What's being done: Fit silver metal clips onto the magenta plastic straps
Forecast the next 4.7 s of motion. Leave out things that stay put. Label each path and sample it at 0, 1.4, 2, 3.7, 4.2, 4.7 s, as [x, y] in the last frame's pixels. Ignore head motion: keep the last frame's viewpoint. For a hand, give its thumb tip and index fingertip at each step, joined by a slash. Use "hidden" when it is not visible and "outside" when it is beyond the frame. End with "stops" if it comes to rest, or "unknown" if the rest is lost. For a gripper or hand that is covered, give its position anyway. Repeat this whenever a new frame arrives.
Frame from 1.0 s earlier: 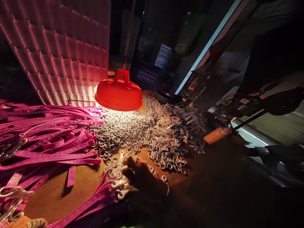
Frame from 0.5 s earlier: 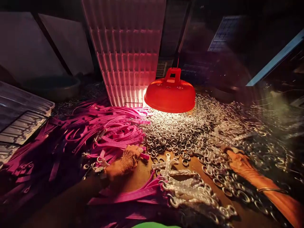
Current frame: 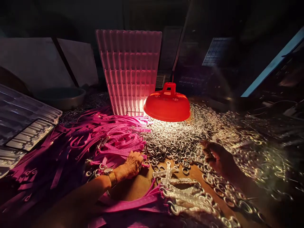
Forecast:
magenta plastic strap: [141, 161] [124, 154] [127, 155] hidden hidden [131, 156]
silver metal clip: hidden [163, 129] [151, 156] [156, 148] [153, 154] [151, 156]
left hand: [139, 163]/[142, 162] [144, 162]/[148, 159] [150, 164]/[153, 162] unknown
right hand: [206, 151]/[200, 146] [161, 131]/[159, 130] [153, 154]/[153, 152] [156, 146]/[159, 150] [152, 157]/[154, 158] [150, 161]/[150, 159]

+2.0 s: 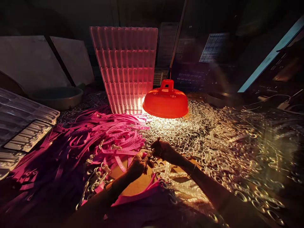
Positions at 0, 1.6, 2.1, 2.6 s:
silver metal clip: [150, 153] [155, 145] [152, 151] [151, 152]
right hand: [152, 151]/[152, 148] [155, 142]/[158, 147] [152, 153]/[154, 154] [150, 157]/[149, 155]

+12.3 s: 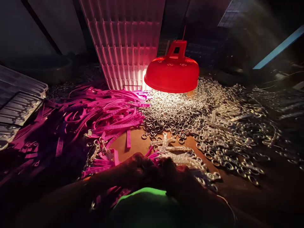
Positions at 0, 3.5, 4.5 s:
left hand: [161, 172]/[153, 181] [140, 132]/[139, 135] [145, 130]/[145, 137]
right hand: [159, 173]/[159, 172] [157, 103]/[155, 100] [152, 126]/[150, 126]

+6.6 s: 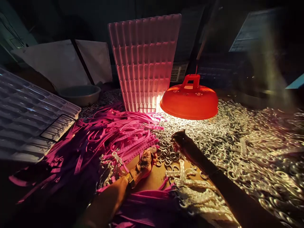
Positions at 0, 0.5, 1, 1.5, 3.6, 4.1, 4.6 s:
magenta plastic strap: [153, 151] [162, 153] [162, 173] [160, 202] [137, 196] stops
silver metal clip: [173, 140] [169, 153] [166, 153] [174, 188] hidden hidden hidden
left hand: [152, 145]/[160, 154] [160, 156]/[157, 162] unknown
right hand: [174, 136]/[174, 137] [169, 151]/[166, 151] [167, 151]/[169, 156] [174, 213]/[172, 200] [173, 203]/[167, 194] [170, 190]/[167, 188] [173, 190]/[167, 187]

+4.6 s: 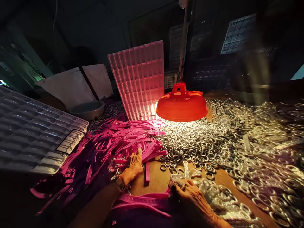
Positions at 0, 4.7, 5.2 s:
magenta plastic strap: [148, 151] hidden [150, 168]

